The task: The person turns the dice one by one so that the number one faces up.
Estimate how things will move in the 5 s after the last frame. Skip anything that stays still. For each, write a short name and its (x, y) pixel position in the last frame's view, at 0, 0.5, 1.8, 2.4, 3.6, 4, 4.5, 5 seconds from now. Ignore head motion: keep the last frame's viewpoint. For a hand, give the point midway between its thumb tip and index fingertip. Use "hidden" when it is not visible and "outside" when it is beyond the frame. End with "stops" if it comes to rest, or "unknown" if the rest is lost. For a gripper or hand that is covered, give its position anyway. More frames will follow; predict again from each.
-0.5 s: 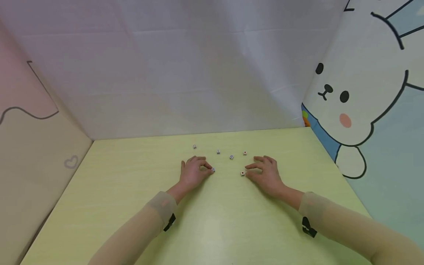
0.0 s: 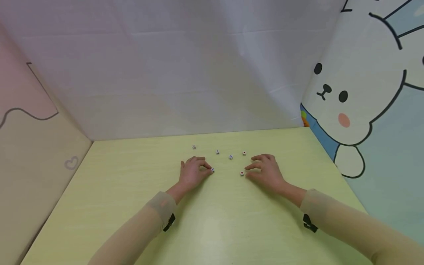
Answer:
small white die: (242, 174) (242, 174) (253, 159) (255, 146) (250, 151) stops
right hand: (246, 172) (243, 174) (253, 161) (257, 147) (251, 152) (251, 152) (251, 152) (255, 147)

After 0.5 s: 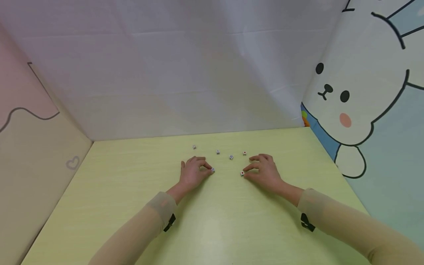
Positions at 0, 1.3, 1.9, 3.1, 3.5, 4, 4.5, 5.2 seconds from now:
small white die: (242, 174) (253, 159) (256, 145) (251, 151) stops
right hand: (243, 174) (254, 160) (257, 146) (251, 152) (252, 152) (252, 152) (256, 147) (253, 148)

